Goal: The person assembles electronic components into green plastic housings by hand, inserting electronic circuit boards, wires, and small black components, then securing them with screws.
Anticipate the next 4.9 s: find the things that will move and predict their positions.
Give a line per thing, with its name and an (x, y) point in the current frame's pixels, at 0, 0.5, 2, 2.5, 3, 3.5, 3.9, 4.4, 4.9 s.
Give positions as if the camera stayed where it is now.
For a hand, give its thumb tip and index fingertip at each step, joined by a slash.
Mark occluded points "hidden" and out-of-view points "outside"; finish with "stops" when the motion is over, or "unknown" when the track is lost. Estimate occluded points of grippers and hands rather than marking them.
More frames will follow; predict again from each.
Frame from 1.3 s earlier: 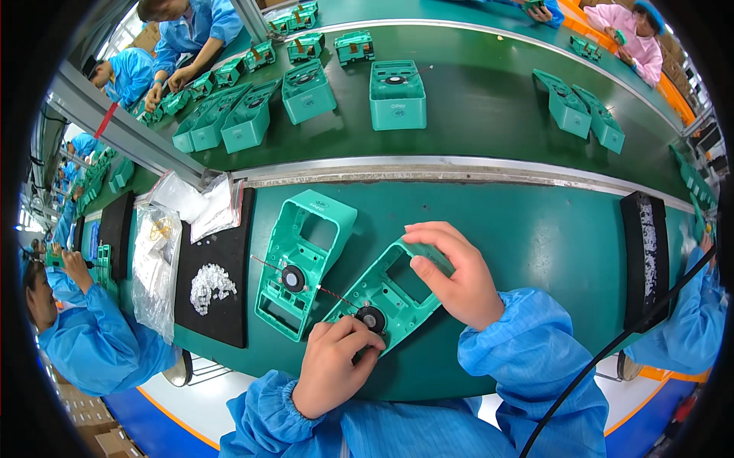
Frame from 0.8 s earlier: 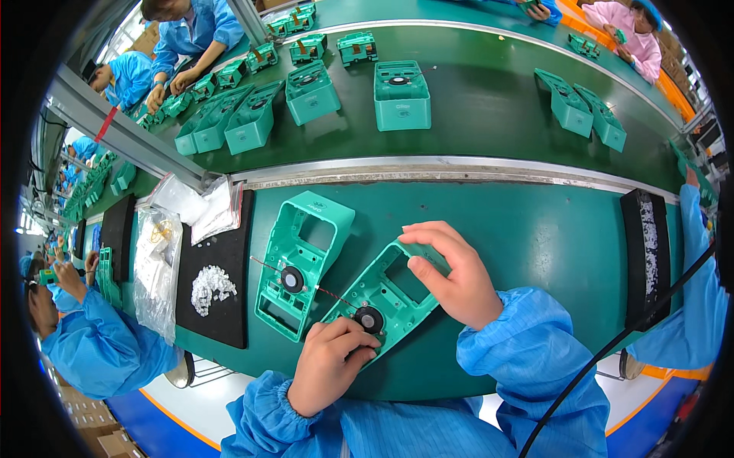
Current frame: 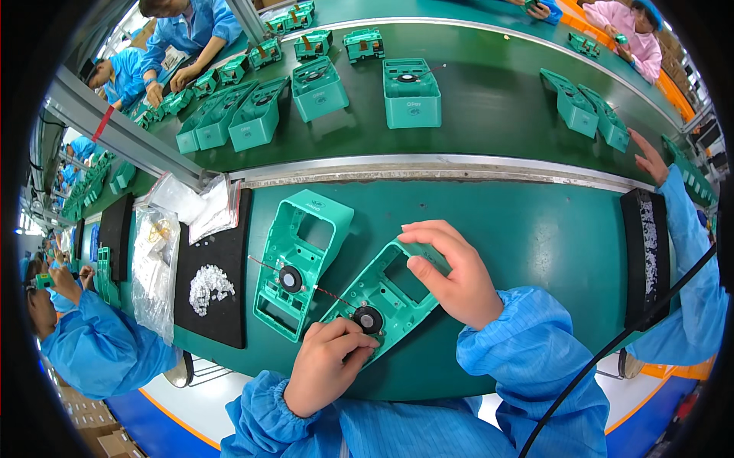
green plastic housing with speaker: (299, 266) (299, 266) (299, 266) (302, 256) (276, 252) (282, 254) (274, 246) (278, 232) (271, 228)
green plastic housing with speaker: (384, 300) (384, 303) hidden (409, 283) (338, 262) (324, 248) stops
green plastic housing with speaker: (318, 89) (318, 89) (387, 80) (463, 296) (391, 240) stops
green plastic housing with speaker: (257, 114) (257, 114) (257, 114) (257, 114) (257, 114) (313, 100) (539, 247) (518, 241) (536, 228)
green plastic housing with speaker: (224, 117) (224, 117) (224, 117) (224, 117) (224, 117) (288, 106) (467, 206) (463, 247) (459, 245)
left hand: (367, 353)/(373, 346) (376, 349)/(380, 337) (305, 307)/(303, 298) (337, 316)/(324, 283) (345, 316)/(307, 279) (342, 319)/(307, 281) (327, 311)/(296, 276) (322, 293)/(297, 258) (211, 300)/(199, 289)

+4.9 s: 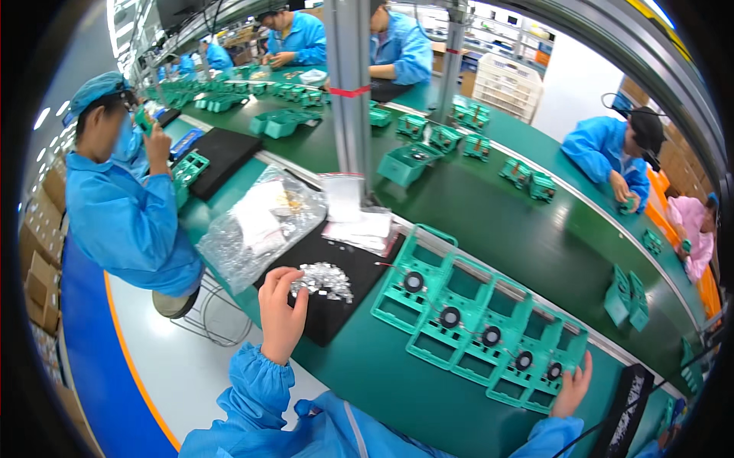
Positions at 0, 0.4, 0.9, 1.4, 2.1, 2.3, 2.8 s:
left hand: (306, 292)/(304, 277) (316, 304)/(316, 297) (420, 407)/(424, 406) (495, 431)/(499, 433) (497, 447)/(516, 420) stops
right hand: (564, 373)/(587, 351) (564, 377)/(583, 355) (440, 421)/(445, 414) (496, 436)/(507, 429) (553, 360)/(558, 360) stops

